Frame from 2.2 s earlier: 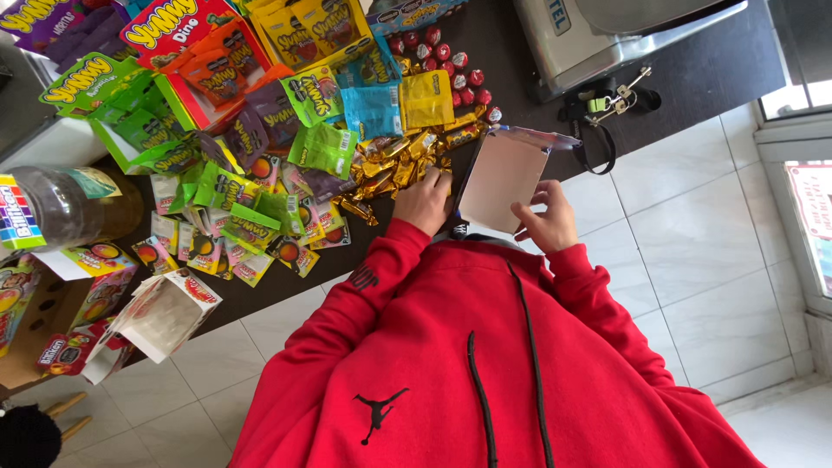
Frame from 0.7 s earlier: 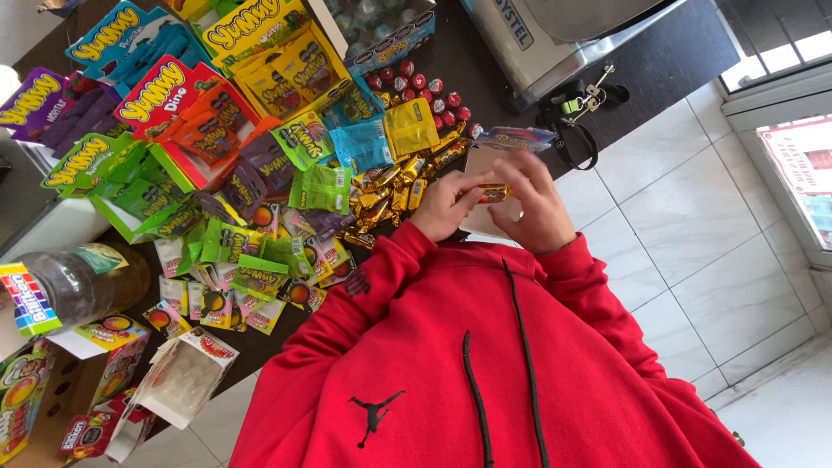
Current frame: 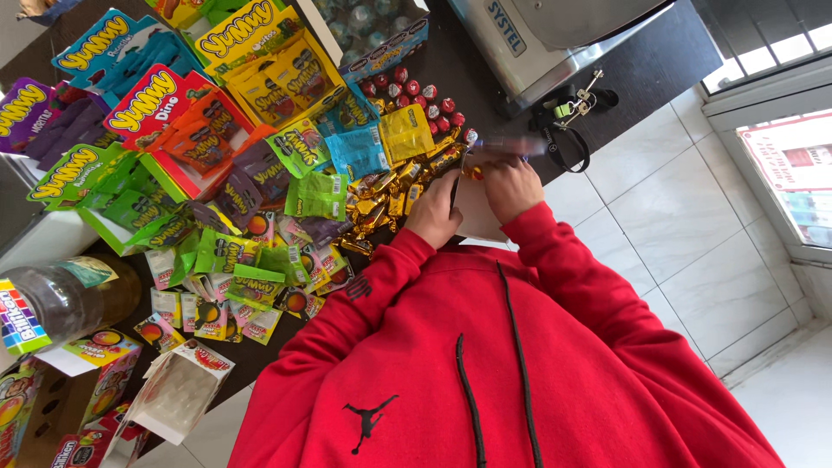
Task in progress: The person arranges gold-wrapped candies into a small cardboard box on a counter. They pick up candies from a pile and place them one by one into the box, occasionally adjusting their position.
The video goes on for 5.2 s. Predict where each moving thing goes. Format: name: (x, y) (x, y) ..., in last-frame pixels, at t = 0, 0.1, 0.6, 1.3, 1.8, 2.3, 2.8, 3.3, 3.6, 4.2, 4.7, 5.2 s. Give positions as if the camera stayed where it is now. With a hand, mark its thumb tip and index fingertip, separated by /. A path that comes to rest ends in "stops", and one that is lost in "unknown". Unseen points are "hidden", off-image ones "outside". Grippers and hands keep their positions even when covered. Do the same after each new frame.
small cardboard display box with blue lid: (490, 194) (489, 195) (490, 194) (489, 193) (489, 193) (489, 193) (489, 193) (484, 209) (472, 211) stops
gold-wrapped candy: hidden hidden hidden hidden (415, 203) (484, 211) (489, 204) (480, 191) (464, 195) stops
gold-wrapped candy: hidden hidden hidden hidden hidden hidden hidden hidden hidden hidden (396, 199) (428, 229)
left hand: (456, 208)/(459, 168) (456, 210)/(460, 173) (456, 210)/(459, 173) (431, 222)/(417, 214) (427, 218)/(414, 212) (491, 227)/(485, 217) (467, 217)/(461, 202) (454, 240)/(448, 215) (448, 242)/(438, 219) (420, 225)/(417, 217) (414, 204)/(410, 204) (431, 237)/(422, 228)
right hand: (487, 172)/(485, 170) (487, 168)/(487, 168) (483, 169)/(485, 170) (472, 218)/(470, 210) (480, 225)/(479, 218) (498, 233)/(498, 210) (492, 215)/(488, 191) (484, 196)/(483, 196) (462, 195)/(459, 197) (495, 207)/(492, 208) (489, 215)/(492, 212) (482, 224)/(480, 219)

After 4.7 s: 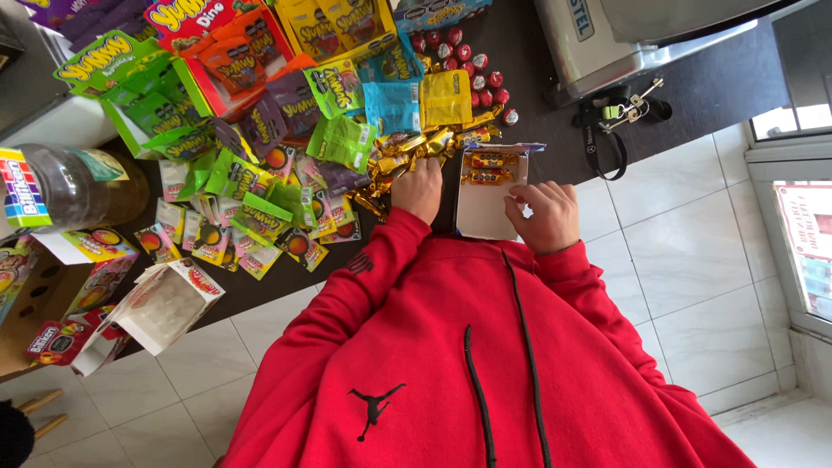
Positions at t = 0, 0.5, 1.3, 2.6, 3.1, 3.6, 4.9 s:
gold-wrapped candy: (419, 161) (445, 195) (477, 206) (473, 190) stops
gold-wrapped candy: hidden hidden hidden hidden (390, 162) (446, 204) (470, 208)
left hand: (434, 171)/(431, 169) (445, 205)/(438, 194) (474, 209)/(476, 197) (425, 196)/(409, 174) (420, 182)/(406, 177) (447, 211)/(451, 192) (406, 199)/(409, 173)
right hand: (509, 196)/(513, 193) (501, 202)/(500, 196) (480, 233)/(488, 219) (474, 203)/(473, 185) (492, 195)/(498, 193) (452, 214)/(445, 190) (473, 205)/(474, 201)

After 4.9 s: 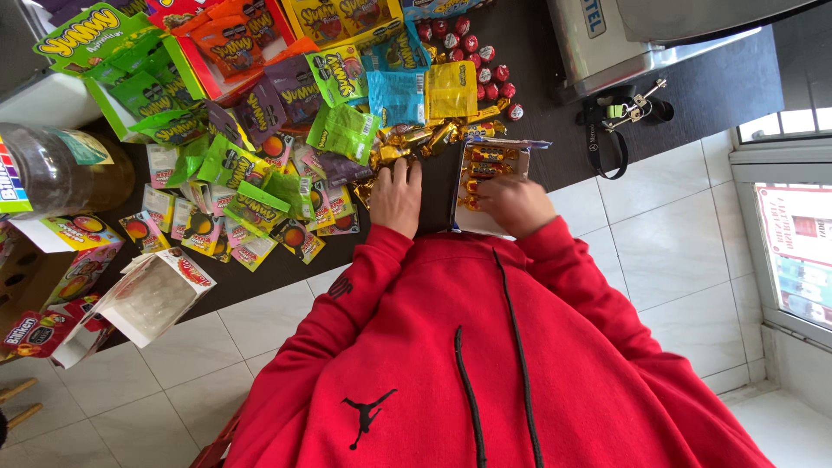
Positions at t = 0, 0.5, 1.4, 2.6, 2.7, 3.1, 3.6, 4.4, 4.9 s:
gold-wrapped candy: hidden (396, 164) (455, 190) (488, 200) (488, 201) (478, 212) stops
left hand: (410, 190)/(414, 164) (408, 180)/(414, 180) (426, 187)/(410, 194) (490, 202)/(498, 166) (489, 211)/(500, 150) (460, 188)/(462, 150) (455, 194)/(449, 151) (449, 187)/(444, 156) (374, 214)/(356, 189)
right hand: (479, 199)/(480, 195) (506, 192)/(512, 189) (453, 200)/(447, 179) (483, 206)/(479, 176) (491, 209)/(484, 179) (483, 217)/(482, 205) (475, 210)/(482, 208) (484, 205)/(486, 205) (501, 200)/(518, 174)

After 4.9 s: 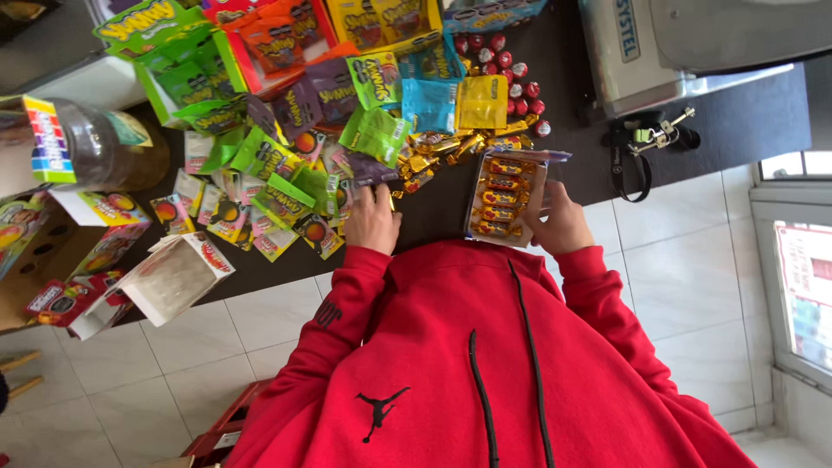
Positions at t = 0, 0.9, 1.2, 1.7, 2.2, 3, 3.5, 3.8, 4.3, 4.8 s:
gold-wrapped candy: (401, 204) (425, 204) (465, 206) (493, 185) (503, 170) (501, 163) (501, 163) (501, 163) hidden hidden
gold-wrapped candy: hidden hidden hidden (421, 182) hidden hidden (426, 185) (455, 211) (501, 178) (495, 180)
left hand: (397, 216)/(382, 190) (405, 202)/(410, 195) (449, 194)/(453, 190) (489, 209)/(483, 175) (468, 193)/(465, 174) (453, 189)/(448, 176) (425, 198)/(418, 186) (464, 218)/(463, 198) (467, 208)/(469, 189) (423, 187)/(425, 174)
right hand: (523, 212)/(541, 189) (461, 220)/(460, 189) (467, 213)/(461, 191) (508, 200)/(530, 158) (498, 186)/(497, 180) (498, 179)/(495, 179) (486, 209)/(483, 206) (466, 222)/(462, 211) (507, 185)/(504, 184) (504, 180)/(502, 179)

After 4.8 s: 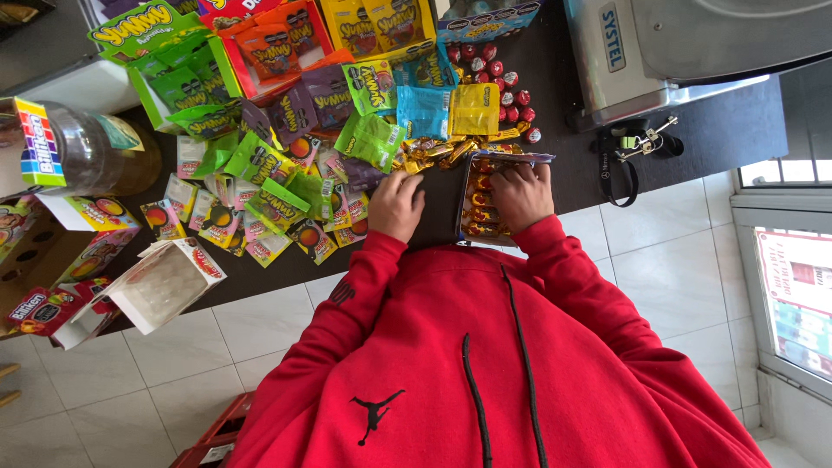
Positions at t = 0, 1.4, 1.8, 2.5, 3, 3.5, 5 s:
gold-wrapped candy: (408, 169) (487, 195) (486, 196) (487, 196) hidden hidden hidden
gold-wrapped candy: hidden hidden hidden hidden (400, 162) (431, 185) (489, 209)
left hand: (419, 190)/(421, 177) (456, 207)/(469, 177) (452, 207)/(462, 190) (450, 206)/(458, 194) (417, 190)/(412, 179) (427, 192)/(425, 180) (471, 226)/(460, 195)
right hand: (499, 183)/(496, 181) (493, 204)/(488, 184) (491, 199)/(488, 190) (494, 200)/(491, 192) (494, 200)/(495, 196) (487, 203)/(488, 199) (488, 223)/(500, 210)

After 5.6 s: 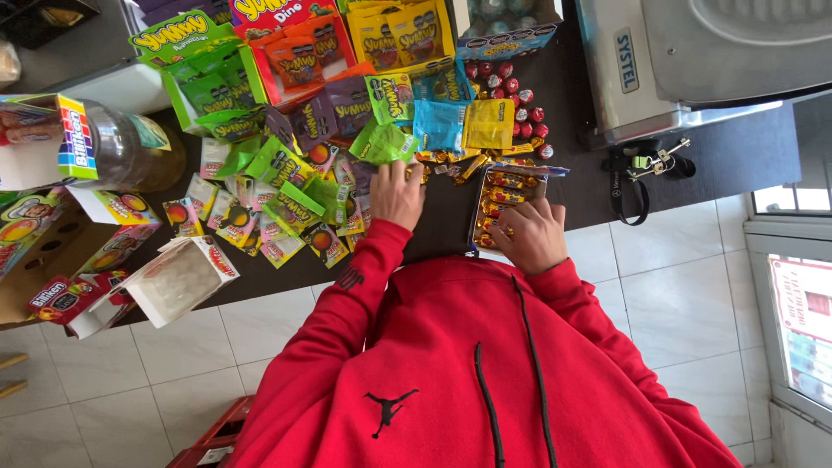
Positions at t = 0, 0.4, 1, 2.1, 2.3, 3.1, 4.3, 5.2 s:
gold-wrapped candy: (413, 170) (430, 166) (469, 222) (495, 242) (495, 242) (493, 246) (499, 246) hidden
gold-wrapped candy: hidden hidden hidden hidden hidden (409, 179) (407, 168) (485, 214)
left hand: (420, 183)/(419, 170) (432, 169)/(428, 172) (461, 193)/(463, 190) (452, 209)/(453, 205) (441, 201)/(440, 196) (445, 204)/(445, 198) (420, 183)/(419, 186) (483, 211)/(482, 196)
right hand: (490, 227)/(505, 225) (494, 226)/(506, 225) (496, 223)/(477, 214) (498, 239)/(499, 218) (498, 234)/(502, 217) (499, 252)/(510, 243) (535, 228)/(544, 223) (492, 222)/(493, 202)

